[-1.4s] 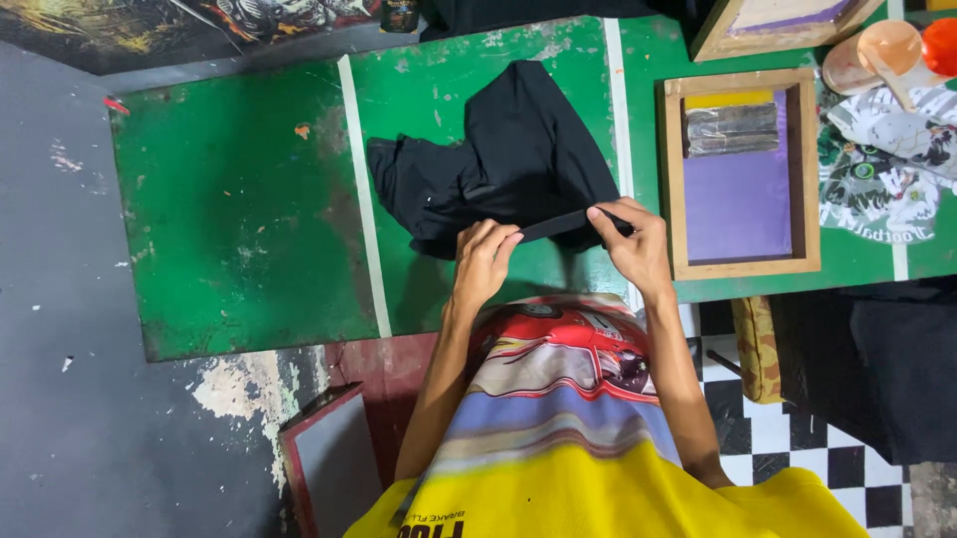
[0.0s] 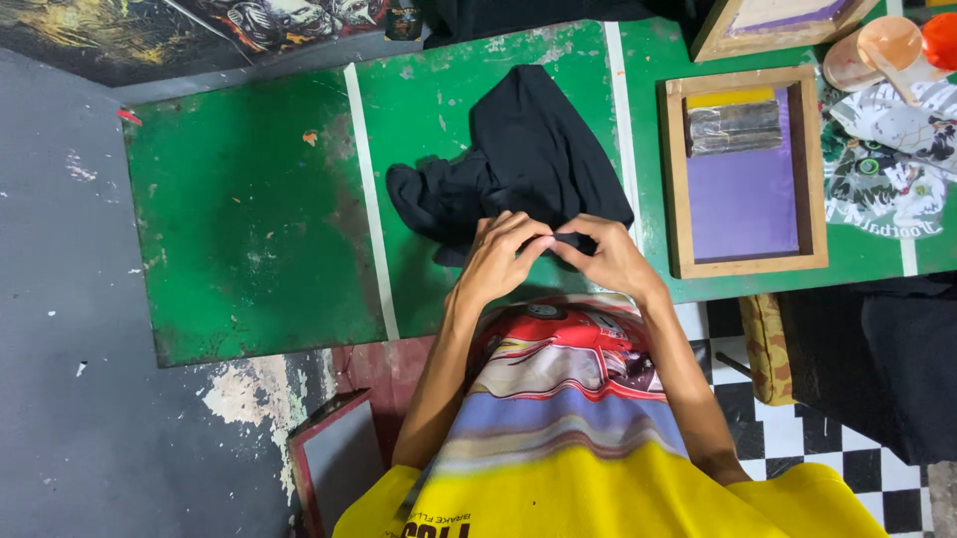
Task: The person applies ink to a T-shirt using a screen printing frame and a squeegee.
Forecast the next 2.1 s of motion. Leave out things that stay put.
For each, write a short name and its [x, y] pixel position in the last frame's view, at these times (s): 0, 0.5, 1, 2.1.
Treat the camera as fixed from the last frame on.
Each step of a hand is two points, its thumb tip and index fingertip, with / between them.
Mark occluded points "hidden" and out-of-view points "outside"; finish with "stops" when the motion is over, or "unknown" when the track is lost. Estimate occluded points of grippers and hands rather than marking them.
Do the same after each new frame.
black T-shirt: [523, 167] [545, 182] [545, 193] [558, 195]
left hand: [548, 240]/[545, 237] [550, 262]/[539, 249] [497, 234]/[480, 215] [526, 239]/[520, 230]
right hand: [554, 247]/[556, 235] [611, 233]/[607, 230] [622, 198]/[628, 190] [633, 198]/[636, 201]

